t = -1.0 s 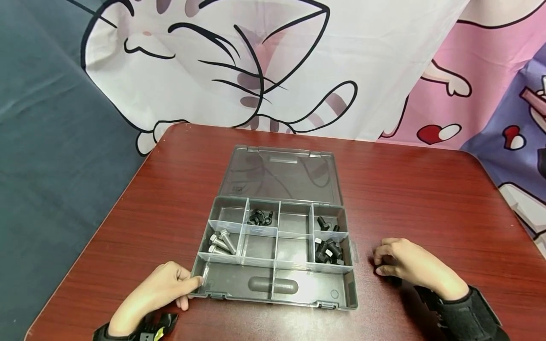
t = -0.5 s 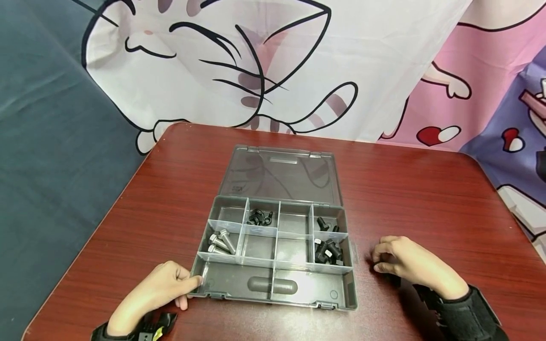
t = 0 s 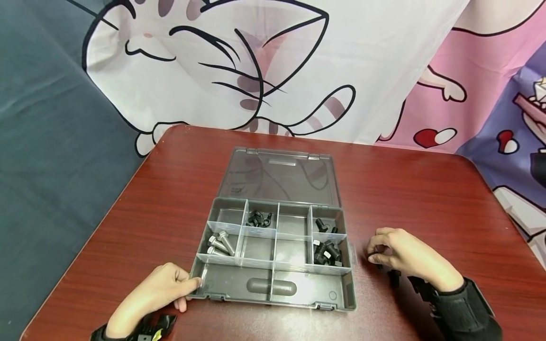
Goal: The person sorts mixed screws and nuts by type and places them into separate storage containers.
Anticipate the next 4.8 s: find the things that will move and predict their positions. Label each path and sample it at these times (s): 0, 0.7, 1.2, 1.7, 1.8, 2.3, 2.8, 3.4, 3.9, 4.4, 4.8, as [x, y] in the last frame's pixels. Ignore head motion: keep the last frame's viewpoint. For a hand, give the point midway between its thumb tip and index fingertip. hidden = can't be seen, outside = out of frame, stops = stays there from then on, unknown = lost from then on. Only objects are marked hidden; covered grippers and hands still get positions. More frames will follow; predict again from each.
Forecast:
small black bolt: [373, 257] [364, 240] [350, 227] [338, 216] [335, 216] [315, 221] stops
right hand: [363, 258] [351, 239] [339, 227] [327, 218] [325, 217] [319, 210] [319, 207] [341, 210] [359, 223] [368, 242] [371, 264]

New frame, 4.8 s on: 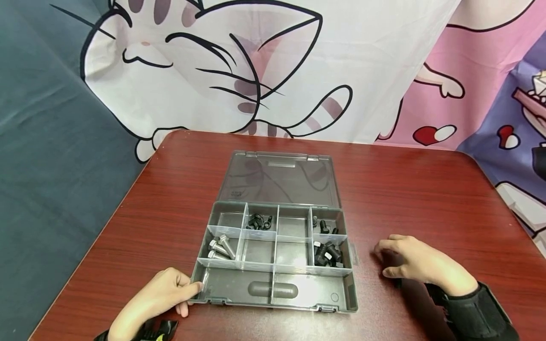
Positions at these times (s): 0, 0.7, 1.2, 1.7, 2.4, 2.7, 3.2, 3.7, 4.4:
black hex bolt: [397, 281] [397, 281] [398, 278] [399, 279] [397, 265] [390, 256] [374, 243] [358, 231] [335, 220]
right hand: [372, 264] [381, 279] [385, 283] [385, 286] [383, 272] [378, 264] [364, 250] [348, 239] [326, 226]

